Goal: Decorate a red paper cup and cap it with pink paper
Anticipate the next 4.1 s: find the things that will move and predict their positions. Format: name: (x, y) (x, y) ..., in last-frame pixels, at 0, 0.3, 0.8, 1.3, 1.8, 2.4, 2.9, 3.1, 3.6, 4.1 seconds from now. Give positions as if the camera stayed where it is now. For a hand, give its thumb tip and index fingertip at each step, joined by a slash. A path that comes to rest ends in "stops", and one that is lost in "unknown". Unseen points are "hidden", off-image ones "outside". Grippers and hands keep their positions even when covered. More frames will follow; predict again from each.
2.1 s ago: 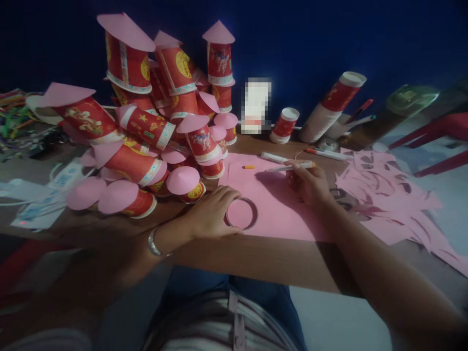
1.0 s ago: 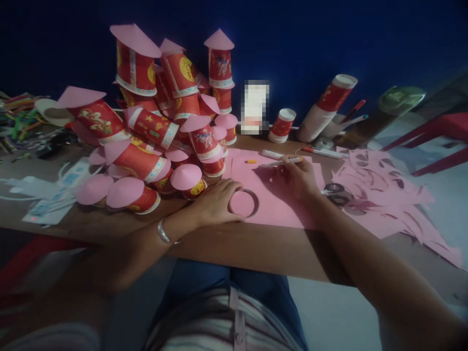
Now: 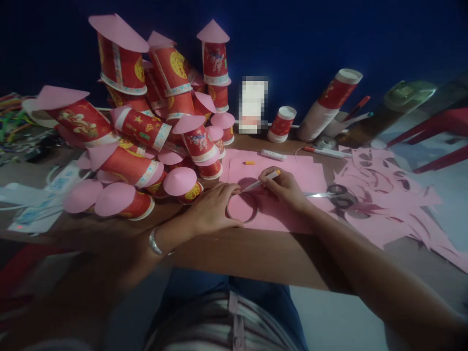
white marker with orange end: (260, 182) (259, 183) (267, 186) (276, 204) (274, 230) (262, 246) (254, 250) (252, 252) (286, 187) (274, 168)
left hand: (241, 224)/(241, 192) (241, 224)/(241, 192) (241, 224)/(240, 193) (243, 225)/(240, 195) (242, 225)/(247, 195) (244, 228)/(248, 196) (244, 227)/(247, 196) (243, 227)/(247, 196) (243, 225)/(247, 196) (245, 221)/(251, 192)
right hand: (259, 177)/(262, 179) (258, 178)/(260, 181) (264, 182)/(265, 188) (273, 206)/(270, 206) (271, 230)/(268, 232) (263, 251)/(259, 251) (254, 255)/(251, 255) (251, 255)/(248, 253) (282, 198)/(272, 188) (270, 172)/(266, 169)

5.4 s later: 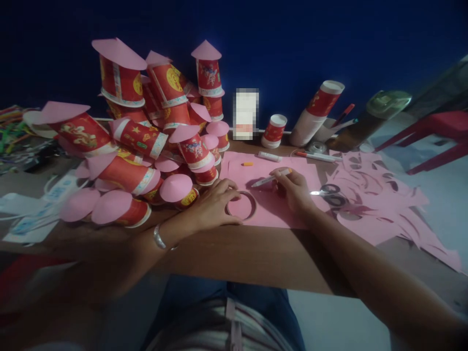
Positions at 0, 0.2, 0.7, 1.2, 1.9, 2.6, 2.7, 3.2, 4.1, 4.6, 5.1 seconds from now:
white marker with orange end: (271, 178) (270, 178) (273, 176) (271, 173) (241, 171) (230, 174) (231, 174) (251, 174) (288, 168) (246, 184) (247, 188)
right hand: (274, 171)/(272, 175) (273, 171)/(271, 176) (278, 169)/(274, 172) (272, 165)/(275, 170) (237, 163)/(246, 171) (223, 171)/(233, 174) (226, 170)/(235, 173) (247, 166)/(256, 173) (287, 169)/(282, 168) (243, 216)/(239, 186) (245, 220)/(240, 190)

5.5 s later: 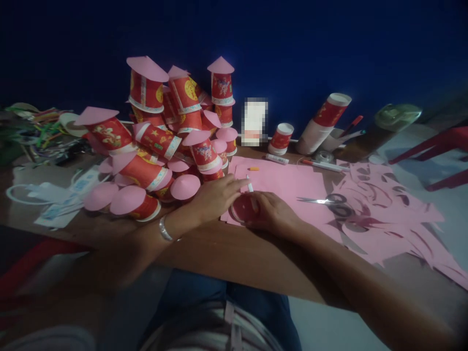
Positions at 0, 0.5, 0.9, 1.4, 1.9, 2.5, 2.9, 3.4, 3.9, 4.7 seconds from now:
white marker with orange end: (250, 187) (245, 189) (232, 190) (229, 190) (229, 193) (219, 206) (224, 227) (233, 238) (239, 240) (219, 224)
left hand: (240, 194)/(250, 182) (236, 188)/(238, 189) (237, 192)/(238, 190) (233, 193)/(235, 191) (233, 194)/(237, 195) (224, 206)/(229, 204) (223, 224)/(230, 221) (228, 233)/(236, 231) (233, 236)/(242, 235) (227, 225)/(231, 220)
right hand: (246, 223)/(245, 196) (248, 222)/(247, 184) (248, 221)/(246, 195) stops

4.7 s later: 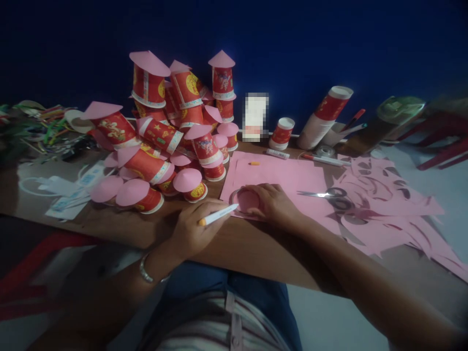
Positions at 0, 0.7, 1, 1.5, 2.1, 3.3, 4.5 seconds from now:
tape roll ring: (245, 201) (247, 201) (246, 202) (246, 182) (249, 188) (342, 175) (339, 173)
white marker with orange end: (219, 214) (244, 205) (289, 200) (301, 183) (292, 187) (365, 172) (271, 174)
left hand: (227, 215)/(231, 210) (246, 204)/(253, 201) (253, 208)/(260, 183) (249, 198)/(245, 170) (248, 202)/(250, 172) (228, 180)/(231, 174) (232, 182)/(235, 176)
right hand: (247, 209)/(243, 188) (257, 204)/(250, 192) (271, 190)/(265, 184) (288, 171)/(284, 169) (272, 182)/(276, 169) (358, 166)/(357, 161) (265, 169)/(257, 161)

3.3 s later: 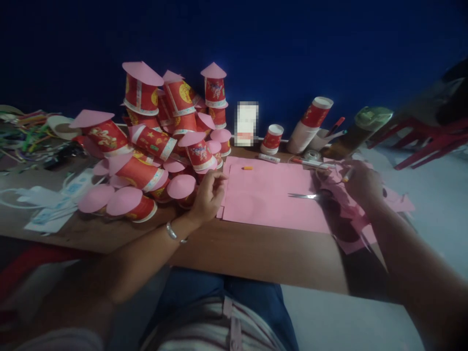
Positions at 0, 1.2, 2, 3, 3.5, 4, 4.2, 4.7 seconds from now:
white marker with orange end: (348, 175) (264, 178) (251, 202) (264, 191) (250, 186) (272, 171) (276, 163) (280, 163)
orange marker cap: (247, 168) (248, 167) hidden (240, 195) (235, 189) (258, 171) (262, 162) (264, 161)
black-handled scissors: (317, 197) (317, 197) (317, 197) (317, 197) (317, 197) (317, 197) (317, 197) (301, 198)
left hand: (223, 185)/(226, 179) (227, 187)/(230, 181) (241, 195)/(241, 193) (246, 197)/(241, 195) (240, 191)/(236, 190) (232, 194)/(233, 185) (231, 197)/(230, 186) (232, 198)/(228, 185)
right hand: (342, 169)/(341, 164) (258, 174)/(250, 166) (245, 200)/(237, 194) (249, 190)/(252, 196) (261, 179)/(263, 186) (275, 172)/(274, 171) (280, 165)/(278, 163) (297, 193)/(298, 195)

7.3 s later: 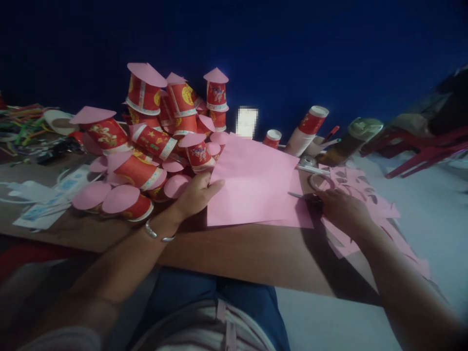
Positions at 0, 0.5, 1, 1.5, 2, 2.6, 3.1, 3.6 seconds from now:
pink paper sheet: (256, 183) (278, 222) (270, 176) (265, 183) (263, 183) (263, 182) (263, 182) (259, 179)
black-handled scissors: (307, 198) (327, 194) (375, 185) (272, 234) (264, 219) stops
left hand: (227, 182)/(223, 186) (250, 206)/(260, 195) (244, 171)/(242, 174) (245, 186)/(243, 178) (249, 191)/(245, 176) (251, 192)/(249, 179) stops

